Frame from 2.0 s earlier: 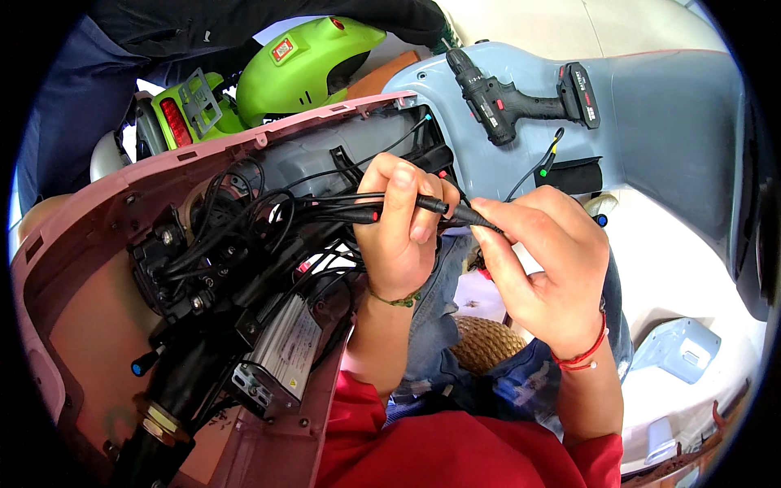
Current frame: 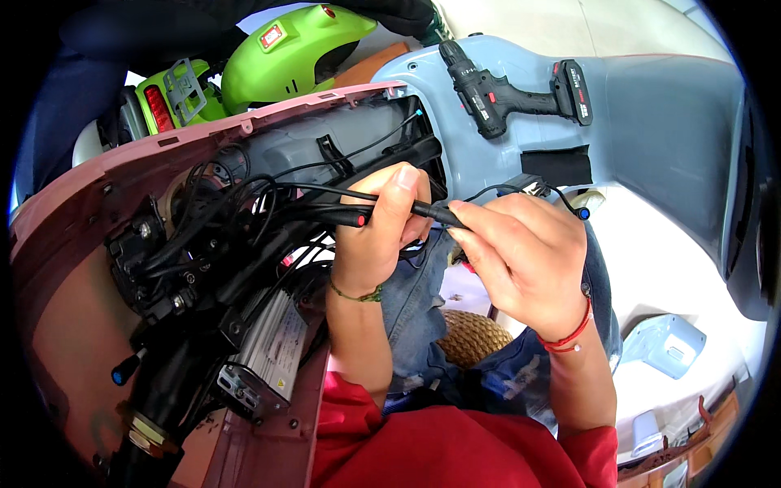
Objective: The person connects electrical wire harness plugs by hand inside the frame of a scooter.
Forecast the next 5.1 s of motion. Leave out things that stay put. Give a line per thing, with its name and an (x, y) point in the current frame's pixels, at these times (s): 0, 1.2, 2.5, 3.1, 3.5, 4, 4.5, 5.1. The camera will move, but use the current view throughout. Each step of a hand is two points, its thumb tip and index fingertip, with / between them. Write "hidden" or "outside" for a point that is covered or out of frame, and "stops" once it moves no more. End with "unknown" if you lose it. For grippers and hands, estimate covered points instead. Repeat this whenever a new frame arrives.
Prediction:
black wire harness bundle with plugs: (354, 206) (341, 210) (354, 223) (357, 229) (358, 233) (360, 227) (362, 225) (351, 208)
black plug cable with switch unit: (451, 218) (458, 242) (458, 245) (463, 242) (463, 243) (458, 236) (452, 234) (446, 209)
left hand: (405, 165)/(413, 222) (360, 170)/(384, 245) (413, 194)/(404, 240) (424, 202)/(411, 243) (428, 206)/(408, 246) (424, 187)/(413, 238) (424, 191)/(419, 237) (388, 170)/(405, 225)
right hand: (464, 236)/(468, 212) (459, 253)/(449, 227) (468, 260)/(469, 237) (476, 257)/(480, 244) (476, 257)/(483, 243) (467, 254)/(477, 240) (455, 252)/(472, 243) (443, 226)/(460, 215)

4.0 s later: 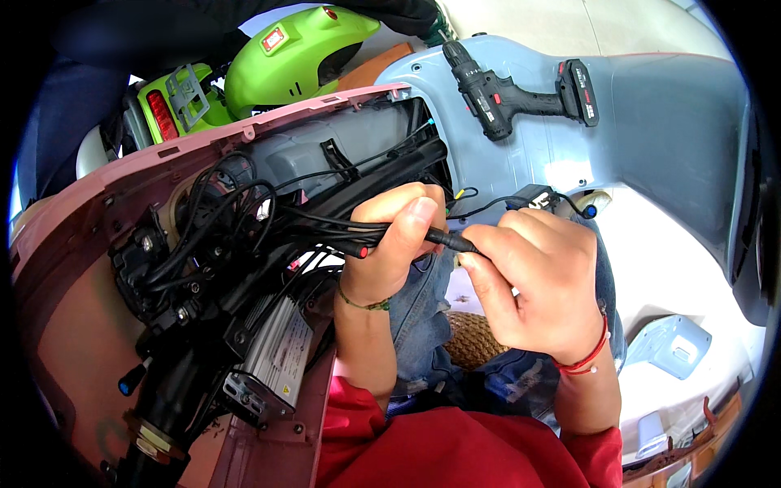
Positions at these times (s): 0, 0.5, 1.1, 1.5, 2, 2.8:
black wire harness bundle with plugs: (362, 235) (365, 233) (354, 217) (352, 216) (350, 216) (340, 215)
black plug cable with switch unit: (461, 244) (455, 242) (449, 217) (439, 216) (425, 219) (432, 204)
left hand: (426, 196)/(416, 246) (427, 199)/(423, 245) (390, 179)/(408, 233) (386, 170)/(407, 236) (387, 171)/(400, 236) (353, 172)/(384, 230)
right hand: (471, 262)/(480, 248) (458, 260)/(476, 251) (446, 234)/(463, 223) (446, 231)/(459, 215) (433, 236)/(446, 218) (515, 203)/(512, 166)

